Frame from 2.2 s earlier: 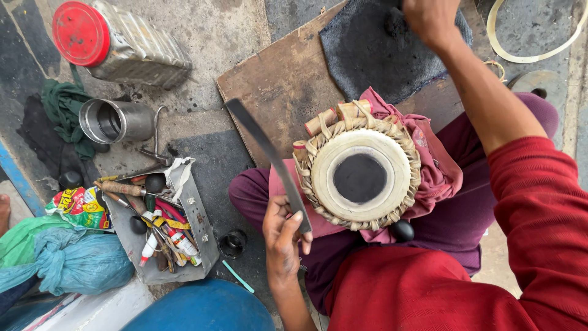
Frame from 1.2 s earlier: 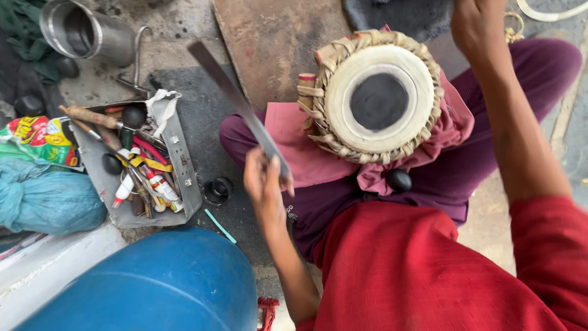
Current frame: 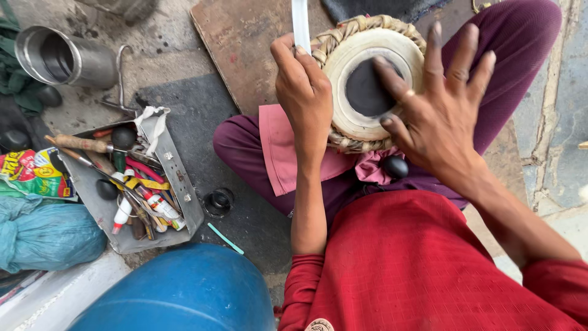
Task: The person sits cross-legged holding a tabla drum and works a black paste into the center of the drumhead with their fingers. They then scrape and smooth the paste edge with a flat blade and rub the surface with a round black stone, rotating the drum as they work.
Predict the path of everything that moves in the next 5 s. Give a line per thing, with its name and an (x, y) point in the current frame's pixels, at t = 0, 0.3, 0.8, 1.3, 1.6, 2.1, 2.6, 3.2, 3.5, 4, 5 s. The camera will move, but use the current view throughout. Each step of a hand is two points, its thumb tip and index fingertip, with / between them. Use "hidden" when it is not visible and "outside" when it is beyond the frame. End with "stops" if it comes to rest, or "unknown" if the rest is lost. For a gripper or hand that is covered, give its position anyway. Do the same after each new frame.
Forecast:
right hand: (377, 126)/(377, 74) (365, 141)/(364, 90) (368, 133)/(378, 80) (367, 139)/(372, 80) (373, 131)/(373, 86) (375, 139)/(376, 93) (380, 131)/(373, 93) (365, 136)/(369, 91) (360, 132)/(364, 83) (364, 117)/(367, 69) (354, 128)/(363, 80)

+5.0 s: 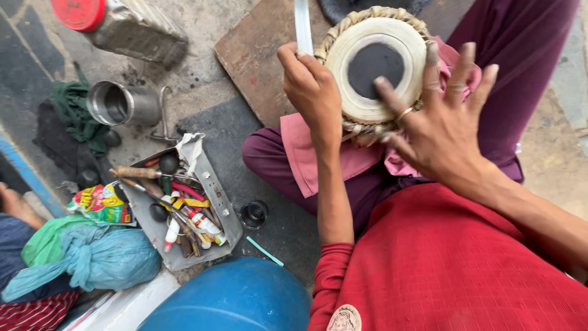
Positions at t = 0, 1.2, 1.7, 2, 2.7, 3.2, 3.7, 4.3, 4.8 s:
right hand: (371, 119)/(371, 72) (376, 112)/(372, 65) (382, 107)/(383, 60) (377, 113)/(374, 65) (382, 131)/(371, 80) (384, 115)/(374, 58) (375, 111)/(367, 62) (370, 119)/(367, 72) (361, 116)/(358, 71)

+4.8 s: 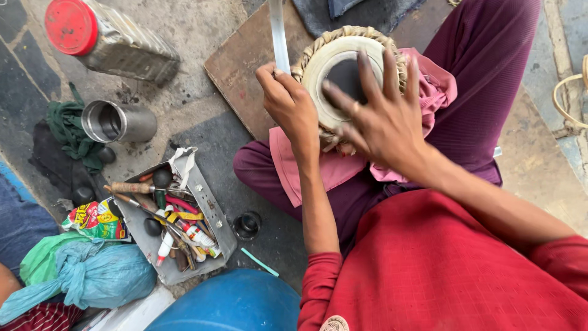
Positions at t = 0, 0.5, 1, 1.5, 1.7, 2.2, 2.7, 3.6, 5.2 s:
flat metal blade: (278, 35) (281, 37) (281, 40) (281, 46) (281, 51) (281, 56) (268, 65) (430, 65) hidden
left hand: (276, 73)/(278, 67) (279, 75)/(281, 70) (278, 75)/(280, 69) (277, 74)/(281, 71) (277, 76)/(280, 73) (275, 74)/(277, 70) (283, 98)/(273, 89) (357, 140)/(355, 144) (231, 113)/(243, 125)
right hand: (341, 128)/(337, 85) (350, 125)/(346, 83) (354, 122)/(349, 78) (364, 119)/(357, 76) (357, 133)/(348, 92) (345, 134)/(335, 93) (371, 131)/(374, 75) (423, 111)/(384, 99) unknown

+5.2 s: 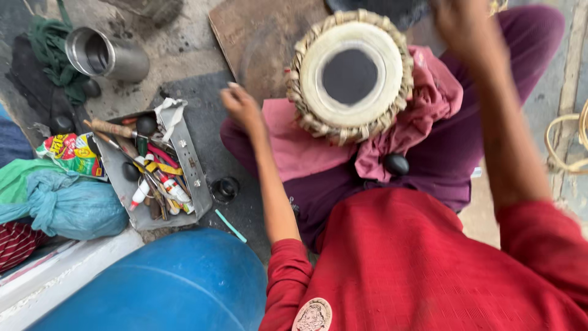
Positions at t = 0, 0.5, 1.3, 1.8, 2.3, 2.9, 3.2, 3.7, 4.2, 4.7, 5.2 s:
tabla drum: (350, 77) (298, 81) (296, 81) (309, 81) (306, 82) (369, 62) (390, 62) (390, 66) (398, 64) (391, 67) (388, 67)
left hand: (228, 74)/(239, 89) (243, 69)/(224, 55) (327, 64)/(326, 26) (338, 58)/(322, 9) (430, 150)/(430, 100) (332, 67)/(322, 40) (349, 75)/(332, 45) (342, 83)/(335, 56) (353, 77)/(344, 49) (347, 89)/(339, 62) (343, 91)/(336, 66)

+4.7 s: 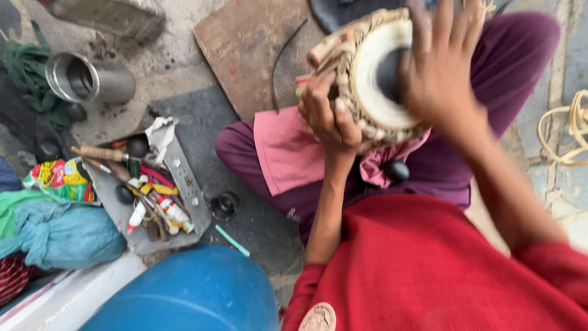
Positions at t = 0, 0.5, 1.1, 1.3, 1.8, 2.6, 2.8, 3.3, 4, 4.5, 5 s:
tabla drum: (386, 78) (384, 78) (375, 88) (367, 98) (349, 89) stops
round black stone: (397, 171) (397, 171) (397, 171) (397, 171) (396, 171) (492, 139) (492, 95) (426, 116) (410, 171) (416, 171) (421, 100)
left hand: (343, 102)/(333, 74) (339, 104)/(330, 79) (329, 122)/(316, 98) (321, 135)/(307, 113) (289, 114)/(278, 100) (396, 135)/(385, 79) (370, 149)/(373, 110) (376, 146)/(363, 118) (412, 169)/(406, 157) (405, 162)/(406, 141) (371, 128)/(365, 79)
right hand: (386, 60)/(387, 23) (381, 69)/(388, 37) (355, 88)/(363, 46) (344, 59)/(352, 43) (401, 171)/(403, 165) (494, 92)/(463, 122) (504, 38)/(471, 81) (458, 24)/(417, 80) (451, 74)/(416, 129) (491, 68)/(430, 102) (494, 9)/(446, 27)

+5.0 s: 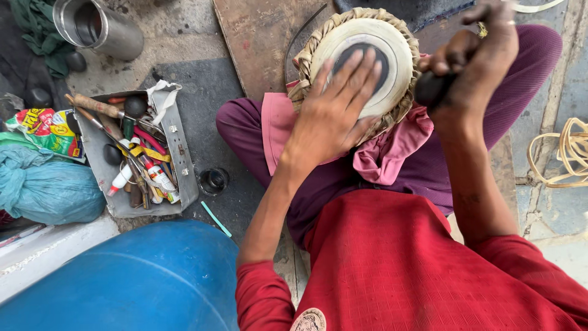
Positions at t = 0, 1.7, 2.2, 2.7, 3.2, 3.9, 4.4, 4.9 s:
round black stone: (432, 88) hidden hidden hidden hidden hidden (434, 55) (382, 135)
left hand: (376, 119)/(378, 67) (328, 104)/(336, 70) (329, 105)/(339, 72) (329, 109)/(338, 75) (329, 110)/(337, 76) (334, 111)/(339, 76) (329, 115)/(318, 100) (411, 160)/(369, 117)
right hand: (514, 12)/(465, 25) (365, 66)/(359, 52) (379, 41)/(376, 26) (367, 46)/(363, 20) (349, 95)/(345, 84) unknown

